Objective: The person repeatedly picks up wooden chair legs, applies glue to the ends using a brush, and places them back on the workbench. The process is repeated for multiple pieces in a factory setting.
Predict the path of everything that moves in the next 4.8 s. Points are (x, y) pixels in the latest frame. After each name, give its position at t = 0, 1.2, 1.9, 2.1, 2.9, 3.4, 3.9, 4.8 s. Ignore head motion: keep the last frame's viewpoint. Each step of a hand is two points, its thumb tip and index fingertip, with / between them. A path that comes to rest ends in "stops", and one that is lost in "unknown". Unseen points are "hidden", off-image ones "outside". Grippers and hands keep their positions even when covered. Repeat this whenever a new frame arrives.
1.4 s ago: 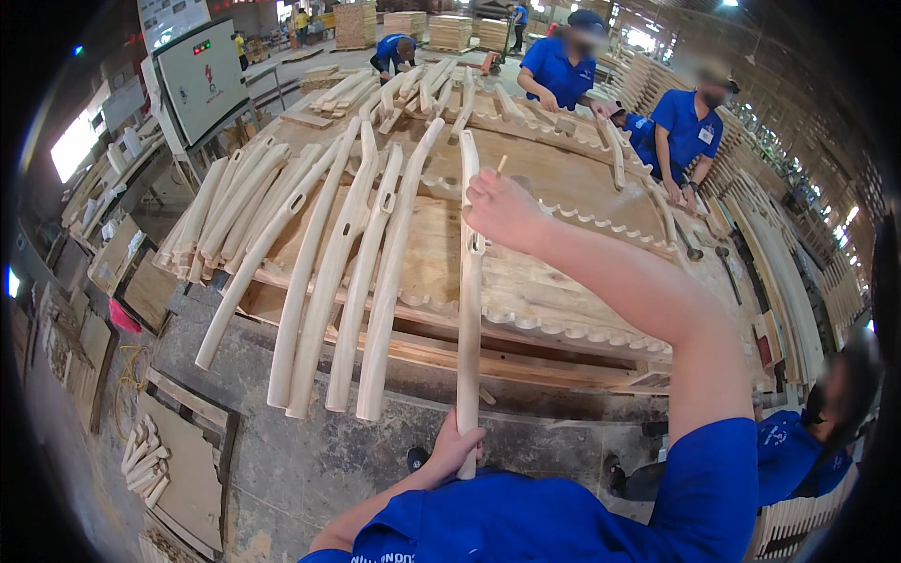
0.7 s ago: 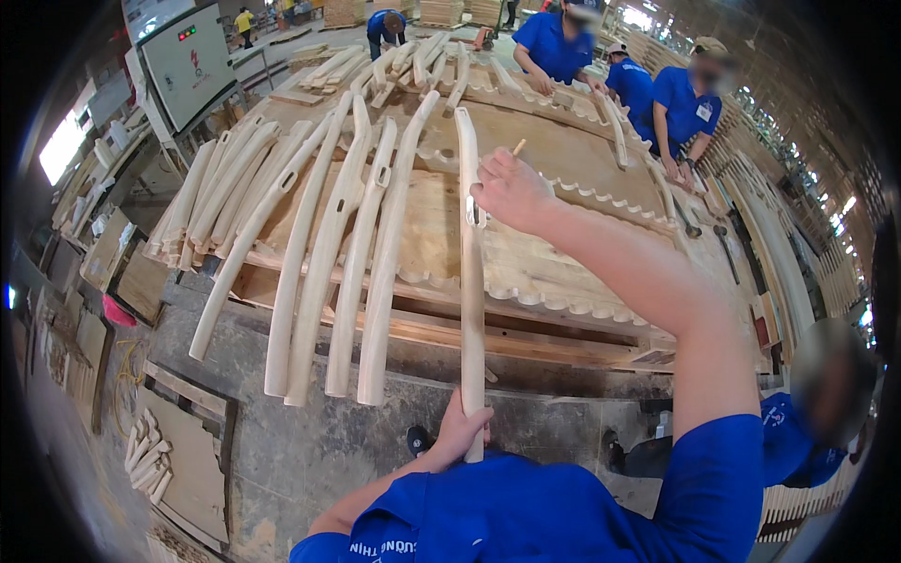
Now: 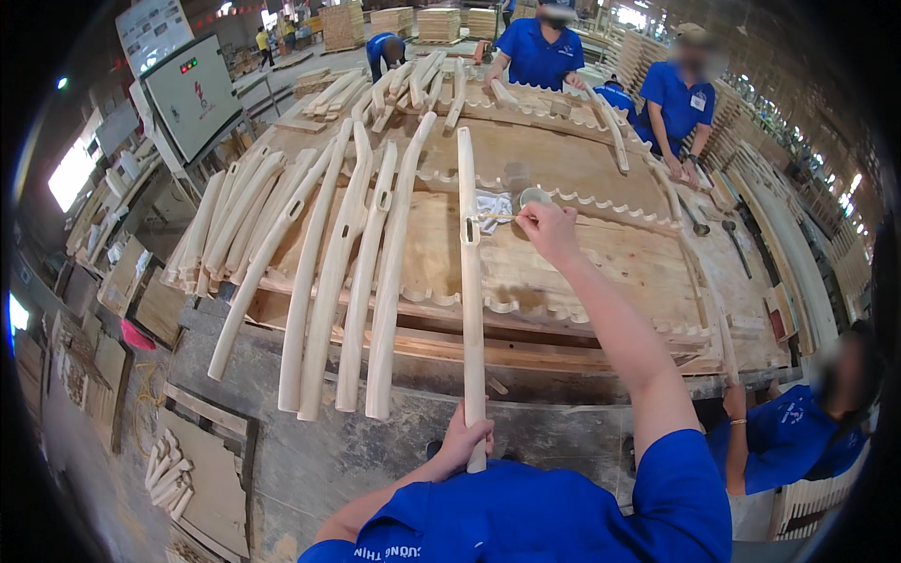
thin wooden glue brush: (510, 218) (749, 344) (768, 400) (739, 371) (571, 190) (554, 222) (565, 211) (492, 224)
long curved wooden chair leg: (472, 267) (673, 258) (696, 280) (705, 282) stops
long curved wooden chair leg: (394, 242) (394, 242) (394, 242) (394, 242) (423, 245) (453, 258) (456, 260) (448, 267)
left hand: (491, 426)/(486, 399) (656, 397)/(646, 379) (713, 373)/(703, 375) (658, 375)/(656, 361) (418, 398)/(372, 335) (452, 412)/(457, 381) (463, 415)/(460, 401) (468, 415)/(468, 410)
right hand: (520, 219)/(525, 220) (742, 360)/(741, 356) (761, 418)/(759, 416) (738, 386)/(735, 384) (558, 198)/(557, 196) (565, 224)/(566, 227) (571, 219)/(574, 217) (510, 226)/(510, 231)

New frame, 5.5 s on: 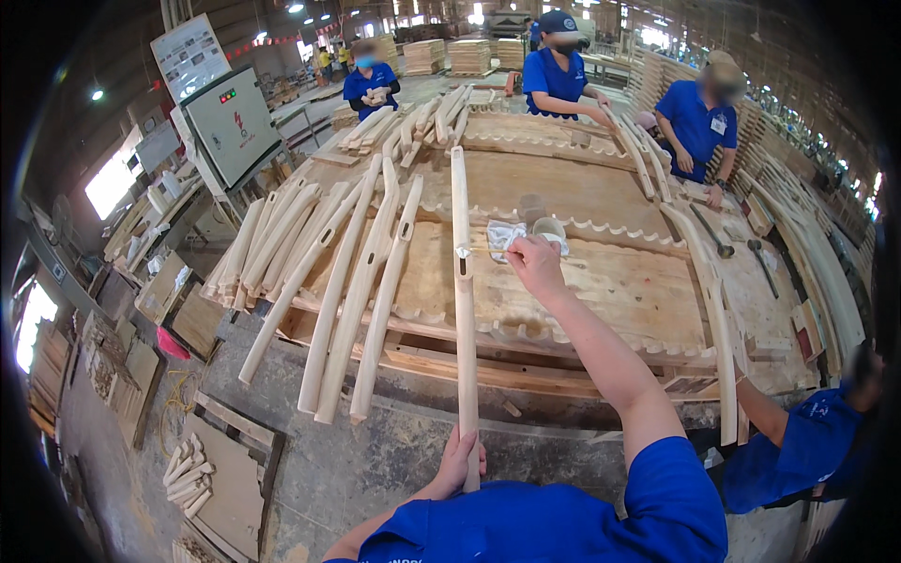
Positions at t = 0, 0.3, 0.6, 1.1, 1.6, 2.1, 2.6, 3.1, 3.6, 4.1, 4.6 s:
thin wooden glue brush: (500, 251) (503, 264) (502, 247) (500, 248) (503, 254) (477, 208) (468, 221) (480, 245) (481, 252) (485, 259) (602, 287)
long curved wooden chair leg: (463, 293) (464, 292) (465, 290) (465, 292) (465, 293) (465, 299) (454, 308) (455, 303) (452, 302) (453, 303) (481, 276)
left hand: (473, 431)/(476, 430) (473, 431)/(476, 431) (474, 431)/(476, 427) (474, 431)/(478, 426) (474, 431)/(478, 427) (479, 433)/(479, 424) (475, 434)/(473, 423) (467, 433)/(473, 429) (463, 433)/(469, 433) (467, 436)/(470, 433) (505, 444)/(494, 427)
right hand: (508, 256)/(513, 255) (510, 271)/(516, 269) (507, 255)/(513, 254) (509, 256)/(514, 255) (520, 258)/(523, 258) (474, 250)/(477, 249) (462, 256)/(465, 255) (496, 239)/(497, 239) (491, 254)/(496, 255) (492, 264)/(497, 262) (607, 302)/(603, 301)

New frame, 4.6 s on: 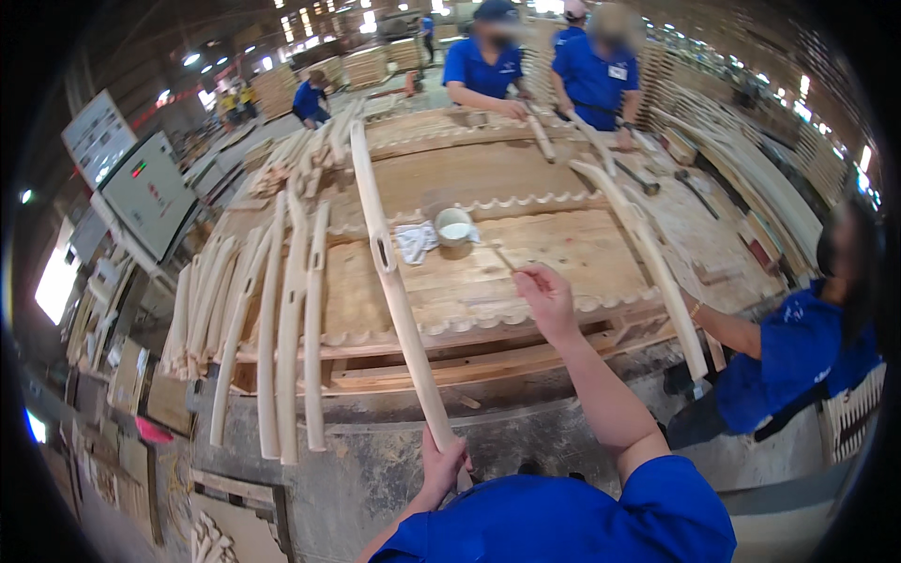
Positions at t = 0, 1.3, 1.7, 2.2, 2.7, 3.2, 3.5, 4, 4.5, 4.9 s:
thin wooden glue brush: (508, 263) (725, 346) (549, 307) (486, 330) (486, 214) (475, 233) (480, 232) (482, 231) (428, 235) (422, 236)
long curved wooden chair leg: (393, 286) (610, 243) stops
short slotted wooden chair leg: hidden hidden (196, 303) (221, 285) (223, 210) (337, 308) (401, 328) (406, 342) stops
left hand: (465, 439)/(450, 426) (581, 368)/(578, 359) (229, 336)/(223, 329) (231, 324)/(218, 322) (203, 312)/(182, 294) (367, 431)/(360, 419) (433, 432)/(429, 419) (434, 427)/(439, 421) stops
right hand: (517, 277)/(513, 276) (724, 359)/(718, 360) (559, 319)/(555, 321) (504, 348)/(507, 355) (496, 210)/(499, 212) (486, 230)/(490, 232) (485, 228)/(487, 232) (489, 225)/(493, 223) (441, 234)/(446, 240) (437, 234)/(443, 234)

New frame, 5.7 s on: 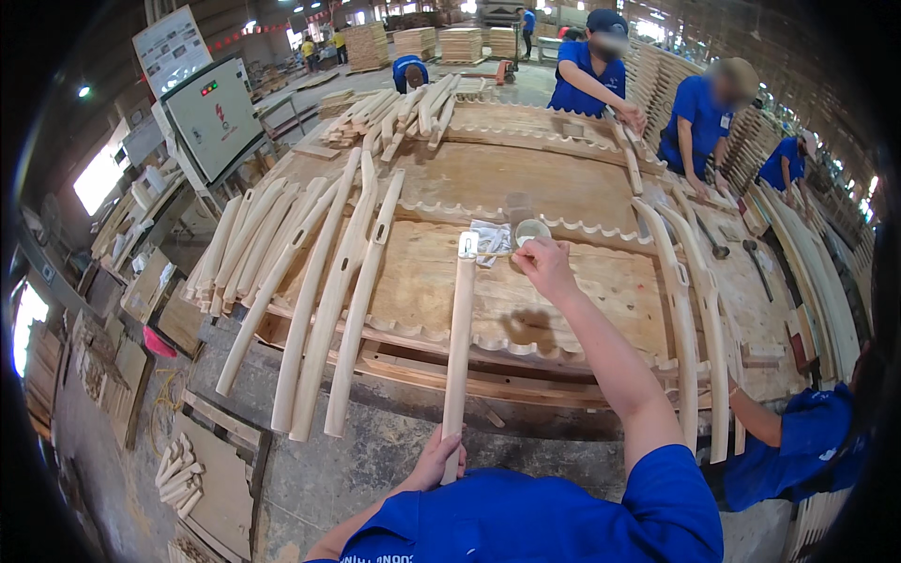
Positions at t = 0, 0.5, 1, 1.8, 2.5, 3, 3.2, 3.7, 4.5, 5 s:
thin wooden glue brush: (504, 253) (501, 223) (479, 184) (507, 223) (498, 239) (501, 265) (537, 274) (775, 404) (746, 398) (622, 353)
short slotted wooden chair leg: (459, 352) (459, 348) (465, 358) (460, 352) (456, 351) (458, 350) (471, 324) (653, 303) (661, 316) (661, 316)
left hand: (457, 434)/(465, 427) (461, 434)/(465, 431) (471, 435)/(471, 428) (462, 436)/(465, 431) (460, 436)/(462, 432) (462, 436)/(463, 430) (480, 444)/(471, 422) (665, 375)/(655, 375) (654, 394)/(643, 410) (254, 262)/(257, 259)
right hand: (517, 258)/(523, 259) (510, 220)/(511, 218) (472, 226)/(475, 224) (528, 221)/(528, 220) (507, 240)/(514, 242) (512, 269)/(516, 268) (550, 281)/(547, 281) (767, 420)/(757, 416) (737, 419)/(731, 416) (627, 372)/(622, 373)

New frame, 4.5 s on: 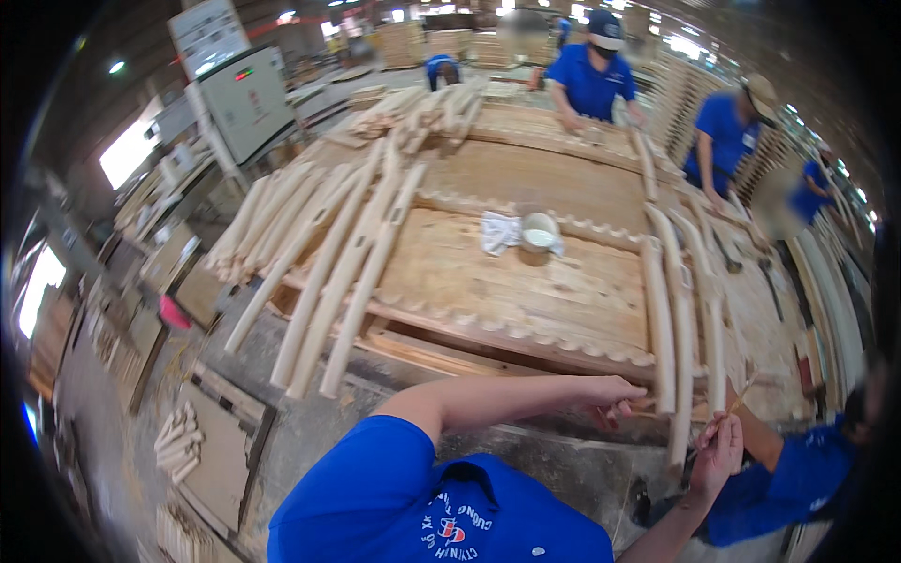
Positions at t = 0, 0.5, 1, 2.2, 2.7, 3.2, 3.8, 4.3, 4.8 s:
thin wooden glue brush: (738, 400) (610, 341) (500, 315) (481, 315) (472, 305) (500, 264) (581, 142) (552, 163) (553, 166)
bundle of short tenoned wooden pieces: (237, 225) (237, 225) (237, 225) (239, 254) (224, 280) (165, 233) (489, 155) (514, 184) (523, 190)
left hand: (643, 389)/(633, 406) (270, 236)/(274, 235) (206, 249)/(203, 257) (225, 276)/(238, 293) (209, 291)/(227, 290) (145, 232)/(160, 217) (524, 231)/(499, 181) (533, 209)/(488, 160) (538, 224)/(499, 166)
right hand: (727, 421)/(722, 417) (613, 360)/(609, 362) (504, 339)/(501, 342) (478, 332)/(472, 334) (470, 319)/(464, 320) (497, 278)/(488, 280) (570, 143)/(559, 153) (542, 175)/(532, 186) (542, 164)/(534, 178)

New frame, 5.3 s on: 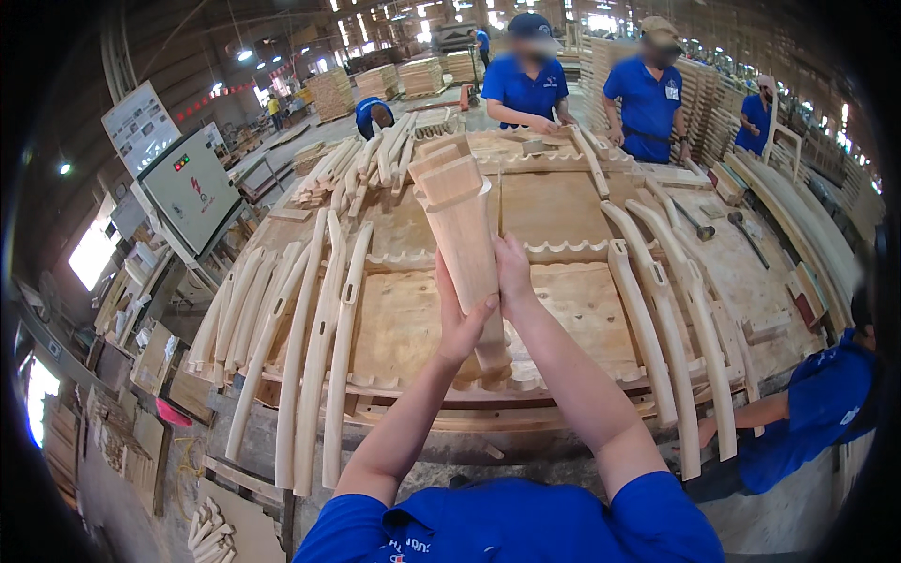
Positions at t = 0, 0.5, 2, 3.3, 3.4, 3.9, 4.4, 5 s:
thin wooden glue brush: (500, 211) (519, 256) (530, 278) (456, 317) (455, 321) (463, 334) (446, 319) (460, 327)
bundle of short tenoned wooden pieces: (466, 246) (388, 281) (308, 357) (308, 356) (310, 356) (306, 354) (312, 346) (316, 342)
left hand: (492, 300)/(444, 250) (397, 303)/(395, 278) (272, 350)/(278, 362) (270, 343)/(268, 361) (271, 342)/(268, 361) (262, 346)/(273, 345) (265, 339)/(283, 336) (271, 335)/(283, 330)
right hand: (492, 230)/(486, 240) (529, 254)/(532, 257) (540, 278)/(542, 277) (473, 318)/(480, 315) (475, 322)/(481, 318) (484, 329)/(489, 327) (460, 314)/(468, 313) (479, 323)/(489, 325)

